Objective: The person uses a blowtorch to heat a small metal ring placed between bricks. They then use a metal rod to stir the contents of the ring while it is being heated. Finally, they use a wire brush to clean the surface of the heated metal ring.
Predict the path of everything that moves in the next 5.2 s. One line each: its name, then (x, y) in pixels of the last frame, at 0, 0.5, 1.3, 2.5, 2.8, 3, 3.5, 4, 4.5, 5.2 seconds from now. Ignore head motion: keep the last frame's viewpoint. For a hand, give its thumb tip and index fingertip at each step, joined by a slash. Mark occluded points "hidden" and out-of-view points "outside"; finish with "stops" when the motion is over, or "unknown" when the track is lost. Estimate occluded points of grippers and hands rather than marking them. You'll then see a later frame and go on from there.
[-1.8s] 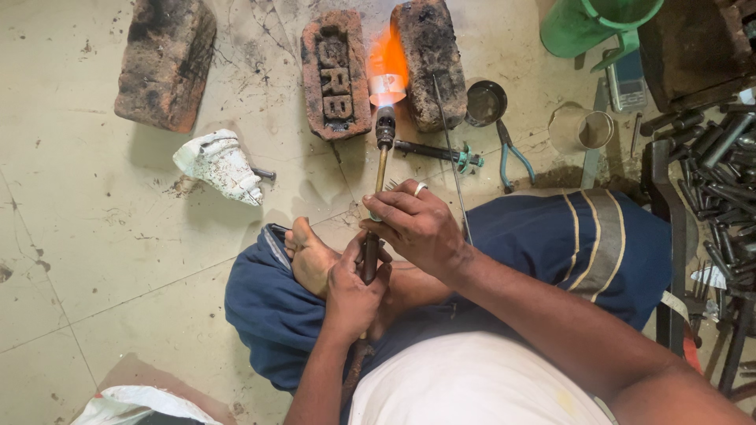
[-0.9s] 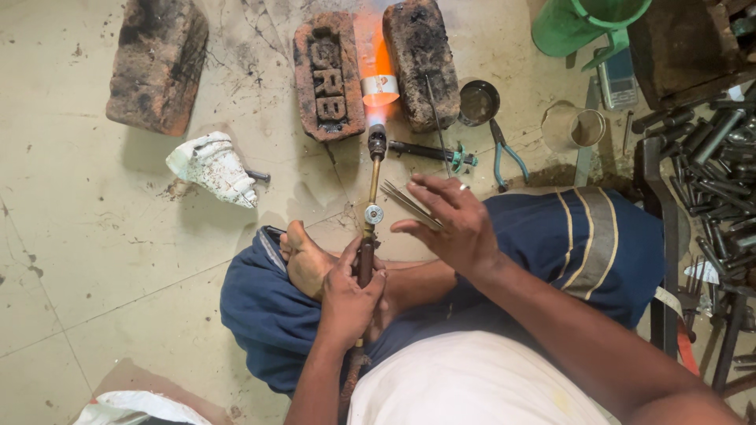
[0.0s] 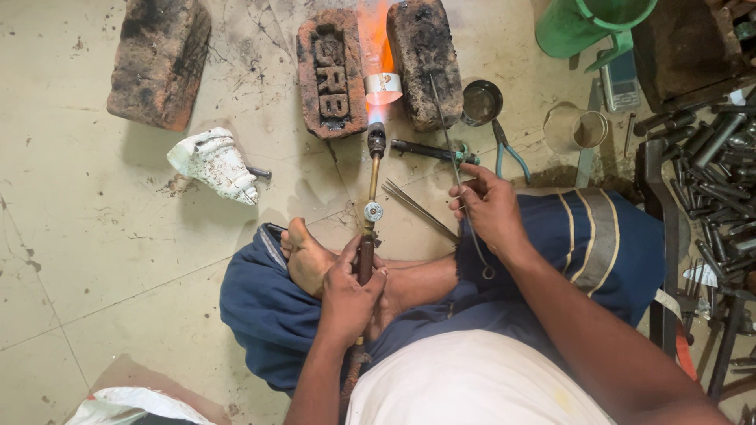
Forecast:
thin metal rod with looped end: (458, 177) (499, 138) (502, 118) stops
right hand: (462, 187)/(461, 165) (506, 150)/(502, 133) (508, 126)/(501, 116) stops

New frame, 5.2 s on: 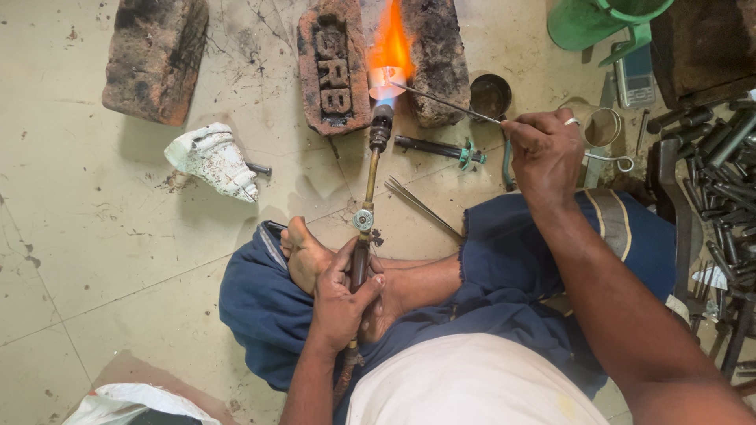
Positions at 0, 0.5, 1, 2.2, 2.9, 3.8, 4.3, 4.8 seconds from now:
thin metal rod with looped end: (507, 124) (508, 125) (517, 105) (518, 104) stops
right hand: (511, 129)/(505, 123) (513, 130)/(505, 123) (518, 111)/(507, 108) (517, 108)/(509, 108) (516, 112)/(509, 111) (518, 112)/(510, 110) (527, 118)/(509, 110) (534, 114)/(509, 112)

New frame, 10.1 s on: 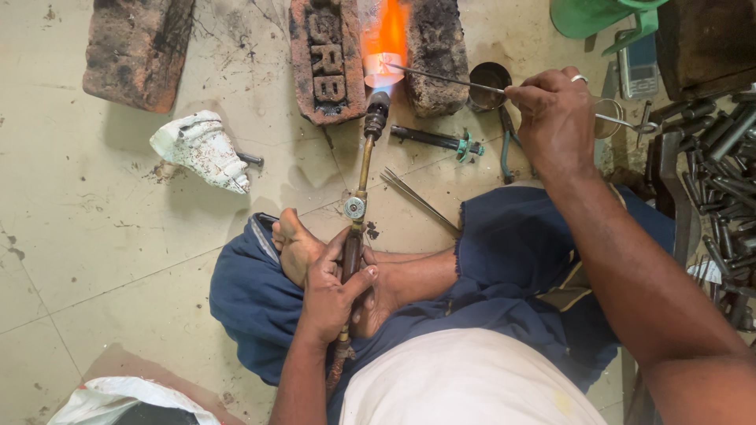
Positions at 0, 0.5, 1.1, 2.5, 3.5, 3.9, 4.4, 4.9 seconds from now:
thin metal rod with looped end: (517, 96) (518, 95) (516, 95) (515, 93) (508, 94) (510, 90) (520, 79) (520, 73)
right hand: (523, 97)/(510, 93) (525, 96)/(509, 95) (525, 96)/(510, 95) (525, 94)/(507, 91) (518, 98)/(504, 88) (518, 92)/(503, 87) (521, 81)/(501, 82) (522, 75)/(499, 79)

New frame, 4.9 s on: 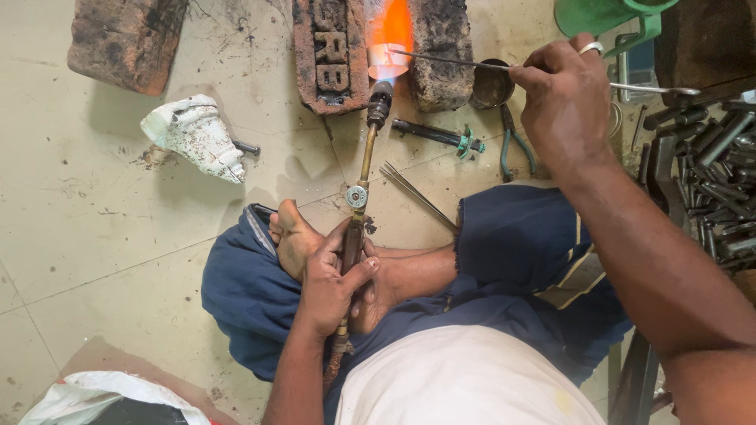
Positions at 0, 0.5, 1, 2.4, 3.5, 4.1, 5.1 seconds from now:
thin metal rod with looped end: (537, 73) (543, 67) (546, 64) (550, 66) (525, 103) (528, 106) (465, 198)
right hand: (539, 76)/(516, 77) (544, 72)/(518, 71) (546, 69)/(521, 69) (548, 70)/(521, 67) (530, 110)/(520, 102) (532, 109)/(519, 104) (487, 235)/(471, 202)

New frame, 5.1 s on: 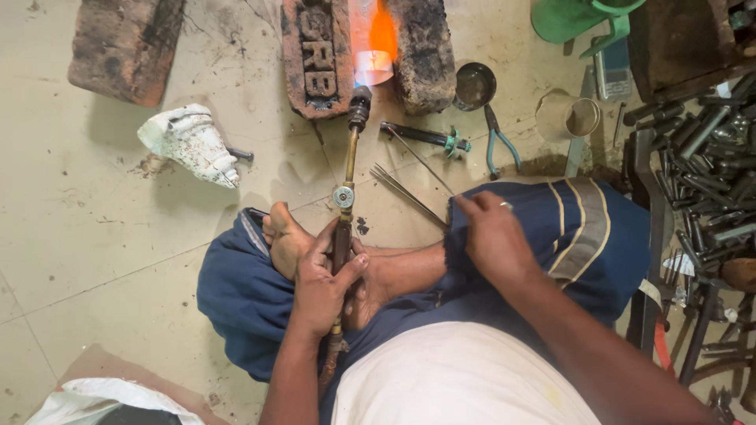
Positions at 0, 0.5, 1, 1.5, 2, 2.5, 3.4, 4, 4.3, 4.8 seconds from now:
brass gas blowtorch: (344, 197) (352, 210) (311, 198) (333, 196) (322, 203) (111, 161) (104, 148) stops
thin metal rod with looped end: (451, 194) (450, 213) (450, 213) (450, 213) (450, 213) (450, 213) (361, 176) (321, 118) stops
teal-handled pliers: (497, 139) (497, 139) (497, 139) (497, 139) (497, 139) (497, 139) (497, 139) (499, 140) (494, 151) (396, 118)
left hand: (365, 259)/(352, 221) (373, 278)/(364, 237) (326, 262)/(304, 222) (346, 259)/(323, 221) (331, 264)/(312, 227) (141, 207)/(135, 194) (202, 252)/(154, 234) (231, 255)/(195, 231) (228, 251)/(192, 230) (230, 248)/(197, 227)
right hand: (475, 229)/(457, 198) (376, 255)/(359, 199) (317, 224)/(330, 192) (331, 201)/(361, 203) (362, 203)/(368, 233) (492, 196)/(493, 195) (378, 199)/(386, 195) (481, 159)/(497, 146) (479, 156)/(488, 164) (394, 119)/(386, 131)

